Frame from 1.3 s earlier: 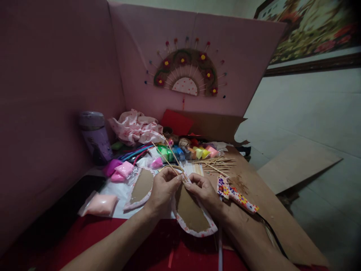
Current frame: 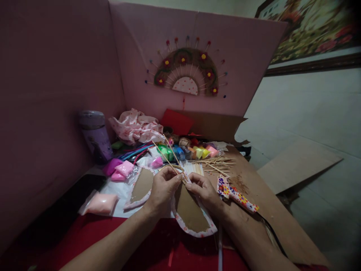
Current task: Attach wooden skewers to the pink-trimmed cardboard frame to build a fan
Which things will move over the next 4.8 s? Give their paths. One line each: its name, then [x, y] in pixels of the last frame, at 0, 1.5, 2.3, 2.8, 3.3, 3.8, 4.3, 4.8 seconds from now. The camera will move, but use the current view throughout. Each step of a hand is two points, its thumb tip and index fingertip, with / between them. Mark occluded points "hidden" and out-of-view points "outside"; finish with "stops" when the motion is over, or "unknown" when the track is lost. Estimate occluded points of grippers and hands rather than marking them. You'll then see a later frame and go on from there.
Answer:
wooden skewer: [166, 159] [166, 159] [167, 161] [167, 161] [167, 161] [167, 160] [175, 154] [176, 151]
left hand: [187, 176]/[180, 178] [186, 176]/[179, 178] [183, 177]/[177, 180] [183, 178]/[177, 180] [185, 177]/[179, 178] [186, 176]/[180, 178] [191, 180]/[189, 180] [191, 181]/[189, 179]

